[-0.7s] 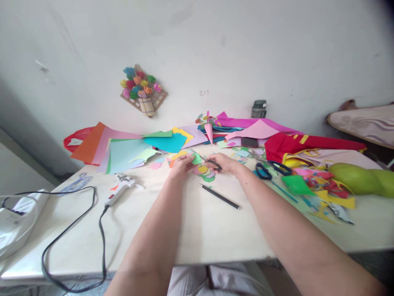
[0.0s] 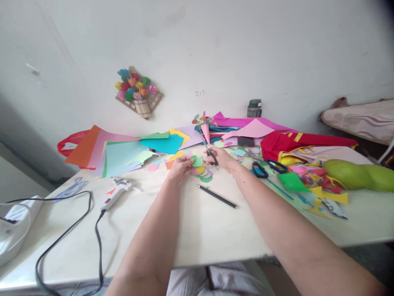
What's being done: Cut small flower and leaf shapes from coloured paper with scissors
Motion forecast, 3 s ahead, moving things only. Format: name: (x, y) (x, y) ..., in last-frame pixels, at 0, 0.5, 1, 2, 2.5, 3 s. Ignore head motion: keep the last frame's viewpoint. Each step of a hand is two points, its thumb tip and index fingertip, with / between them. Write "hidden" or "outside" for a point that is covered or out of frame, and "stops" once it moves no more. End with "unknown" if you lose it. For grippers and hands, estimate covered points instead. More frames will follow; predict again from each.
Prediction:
small black-handled scissors: (209, 153) (208, 154) (208, 155) (208, 155) (208, 158) (208, 162)
small green paper piece: (196, 161) (199, 162) (197, 159) (198, 158) (194, 155) (191, 155)
right hand: (204, 160)/(205, 154) (203, 160)/(203, 153) (204, 160)/(204, 154) (204, 158)/(204, 152) (202, 163)/(205, 163) (202, 166)/(209, 168)

